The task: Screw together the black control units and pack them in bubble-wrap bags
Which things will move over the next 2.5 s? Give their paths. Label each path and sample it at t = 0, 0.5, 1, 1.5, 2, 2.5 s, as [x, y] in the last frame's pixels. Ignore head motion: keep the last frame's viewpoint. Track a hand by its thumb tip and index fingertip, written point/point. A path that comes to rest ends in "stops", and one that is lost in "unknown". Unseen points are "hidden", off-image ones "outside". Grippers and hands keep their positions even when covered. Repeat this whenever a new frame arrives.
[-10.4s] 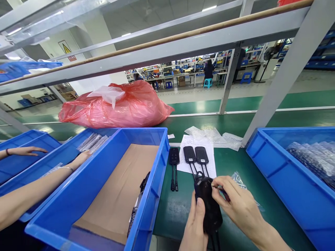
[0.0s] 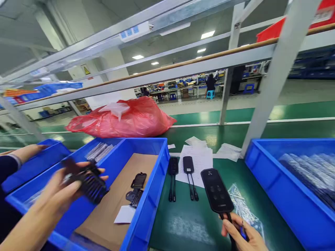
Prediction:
black control unit with cables: hidden [195, 208] [187, 197] [195, 209] stops
black ribbed mounting plate: [90, 183] [205, 206] hidden hidden hidden hidden
small blue-handled tool: hidden hidden hidden [212, 197] [208, 191] [205, 196]
left hand: [102, 172]/[102, 166] [185, 202]/[203, 193] [185, 199]/[190, 189] [192, 211]/[194, 193] [191, 213]/[193, 196] [191, 214]/[195, 197]

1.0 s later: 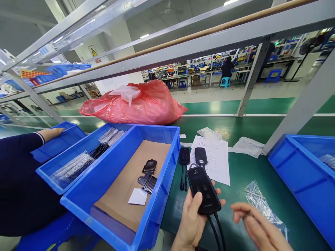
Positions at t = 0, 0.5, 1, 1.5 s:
black control unit with cables: [203, 190] [212, 203] stops
small blue-handled tool: hidden [234, 195] [230, 187] [227, 193]
left hand: [201, 192]/[205, 181] [210, 206]/[210, 186] [209, 208]/[207, 188] [209, 209]/[210, 190]

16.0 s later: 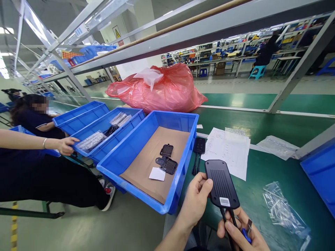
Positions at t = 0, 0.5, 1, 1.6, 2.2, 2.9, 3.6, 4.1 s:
black control unit with cables: [221, 183] [209, 186] [235, 188] [233, 183] stops
left hand: [212, 176]/[213, 185] [216, 179]/[208, 167] [216, 180]/[216, 175] [223, 180]/[216, 180] [222, 180]/[216, 181] [223, 180]/[217, 181] [221, 178]/[216, 181] [220, 178]/[215, 181]

